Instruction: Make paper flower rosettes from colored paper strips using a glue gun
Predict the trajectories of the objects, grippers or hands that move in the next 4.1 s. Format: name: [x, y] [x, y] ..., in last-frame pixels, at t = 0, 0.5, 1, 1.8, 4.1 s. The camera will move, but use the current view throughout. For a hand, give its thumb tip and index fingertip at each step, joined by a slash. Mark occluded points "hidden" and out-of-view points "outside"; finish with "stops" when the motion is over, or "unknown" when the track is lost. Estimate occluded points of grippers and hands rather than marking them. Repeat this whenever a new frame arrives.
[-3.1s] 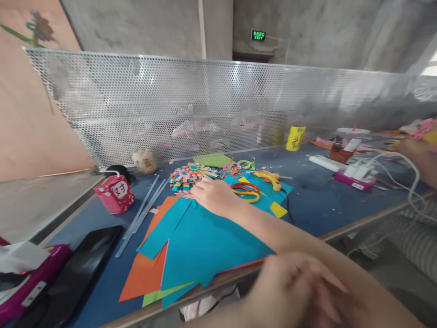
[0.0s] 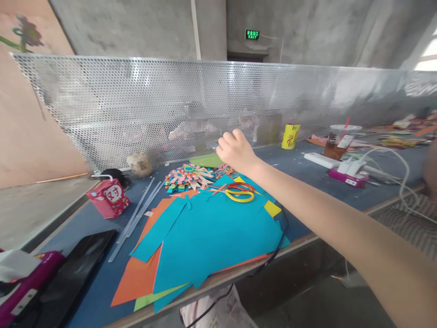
multicolored paper rosette with green center and orange tails: hidden [219, 166] [210, 193] [213, 208] [207, 218]
yellow hot glue gun: [264, 177] [264, 177] [264, 177] [264, 177] [256, 166]
right hand: [222, 147]/[221, 155] [223, 159]/[224, 160] [214, 184]/[217, 185] [212, 197]/[213, 198] [251, 168]/[261, 174]

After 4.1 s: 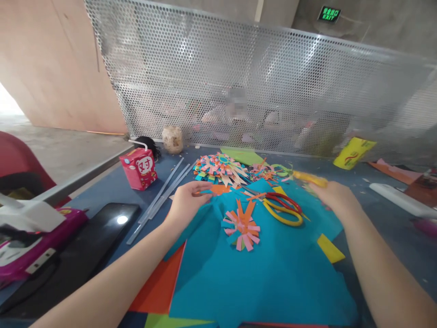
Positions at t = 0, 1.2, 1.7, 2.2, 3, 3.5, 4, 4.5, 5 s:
yellow hot glue gun: [314, 180] [254, 190] [255, 190] [253, 192] [251, 192] [252, 190] [254, 186] [274, 172] [312, 186]
left hand: [217, 194]/[213, 185] [210, 188]/[209, 183] [208, 188]/[207, 182] [207, 188]/[205, 181] [212, 191]/[209, 185] [209, 191]/[208, 184] [207, 190]/[207, 183] [209, 191]/[208, 184] [213, 192]/[209, 184]
right hand: [306, 180]/[317, 192] [264, 200]/[265, 191] [268, 199]/[266, 190] [267, 201]/[265, 193] [263, 201]/[263, 193] [266, 200]/[262, 191] [267, 198]/[264, 189] [276, 186]/[280, 174] [307, 182]/[315, 192]

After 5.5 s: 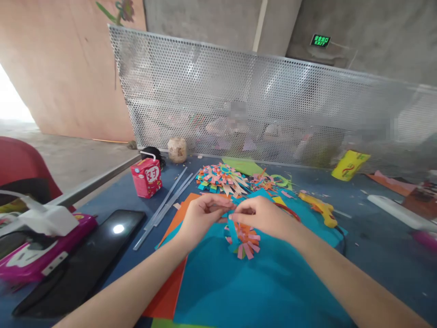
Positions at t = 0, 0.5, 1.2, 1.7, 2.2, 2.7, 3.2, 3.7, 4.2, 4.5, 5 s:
multicolored paper rosette with green center and orange tails: [244, 239] [244, 239] [249, 232] [252, 229] [237, 217] [239, 215] [242, 219] [243, 219] [247, 222] [249, 230] [250, 227]
teal paper strip: [232, 228] [250, 205] [269, 213] [283, 204] [267, 219] [277, 216] [275, 214] [276, 212] [277, 206] [279, 196] [284, 192]
left hand: [231, 208]/[228, 205] [219, 238]/[244, 209] [240, 241]/[247, 240] [240, 225]/[243, 229] [222, 202]/[225, 207] [243, 218]/[230, 210] [244, 220]/[233, 215] [247, 223]/[236, 217] [249, 227]/[241, 219] [249, 233]/[238, 227] [249, 232]/[239, 225]
right hand: [233, 216]/[238, 224] [251, 208]/[258, 215] [271, 204]/[270, 206] [286, 201]/[288, 206] [265, 211]/[268, 211] [276, 209]/[276, 212] [273, 207]/[275, 212] [275, 207]/[277, 212] [277, 200]/[278, 207] [279, 193]/[283, 204] [281, 196]/[284, 200]

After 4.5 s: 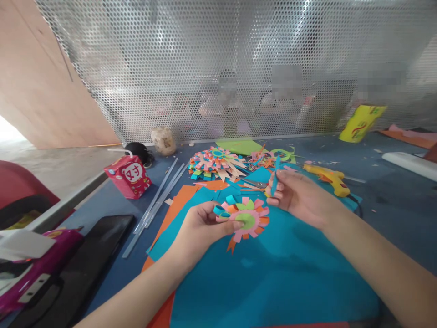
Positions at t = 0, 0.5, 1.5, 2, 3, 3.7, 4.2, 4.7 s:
teal paper strip: [276, 175] [281, 168] [278, 166] [280, 167] [320, 240] [306, 238] [304, 249] [303, 252]
left hand: [244, 224]/[232, 217] [244, 224]/[232, 216] [235, 212]/[228, 214] [245, 221]/[237, 215] [234, 229]/[246, 220] [239, 231]/[248, 221] [239, 229]/[248, 220] [236, 228]/[247, 219]
right hand: [276, 172]/[282, 183] [278, 175]/[282, 179] [270, 174]/[274, 176] [269, 175]/[271, 182] [290, 221]/[275, 226] [280, 226]/[267, 229] [275, 233]/[263, 227] [276, 230]/[262, 227]

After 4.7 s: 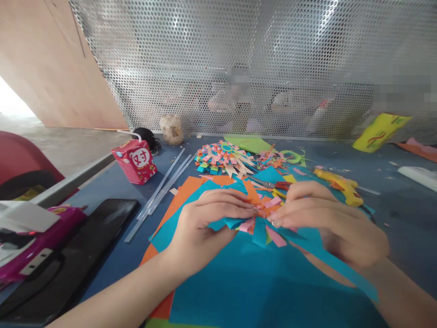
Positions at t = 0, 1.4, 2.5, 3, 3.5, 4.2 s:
teal paper strip: [328, 260] [287, 179] [285, 182] [305, 212] [345, 271] [325, 240]
left hand: [248, 225]/[263, 217] [250, 213]/[244, 214] [251, 217]/[245, 220] [242, 218]/[251, 213] [235, 226]/[263, 224] [237, 216]/[229, 169]
right hand: [293, 232]/[281, 228] [277, 191]/[277, 197] [276, 191]/[276, 196] [280, 223]/[280, 198] [291, 230]/[288, 229] [294, 226]/[281, 227]

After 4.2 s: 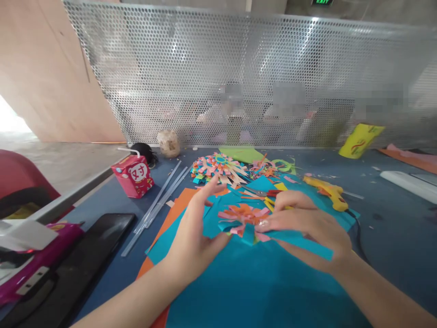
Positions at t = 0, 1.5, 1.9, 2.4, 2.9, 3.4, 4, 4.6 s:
multicolored paper rosette with green center and orange tails: [246, 221] [222, 189] [219, 186] [221, 190] [223, 189] [223, 191] [220, 188] [218, 188]
yellow hot glue gun: [328, 190] [319, 183] [281, 160] [273, 177] [270, 176] [267, 177] [270, 176] [272, 176]
teal paper strip: [299, 241] [252, 201] [245, 196] [249, 198] [250, 198] [250, 199] [248, 196] [247, 194]
left hand: [229, 225]/[219, 181] [221, 198]/[203, 180] [217, 196]/[203, 184] [217, 195]/[205, 185] [216, 195]/[206, 186] [215, 196]/[207, 187] [212, 195]/[205, 186] [212, 194]/[204, 185]
right hand: [275, 231]/[263, 232] [315, 180]/[325, 187] [289, 179]/[299, 158] [284, 192]/[286, 172] [284, 191]/[285, 176] [283, 192]/[283, 177] [286, 192]/[285, 177] [286, 192]/[289, 175]

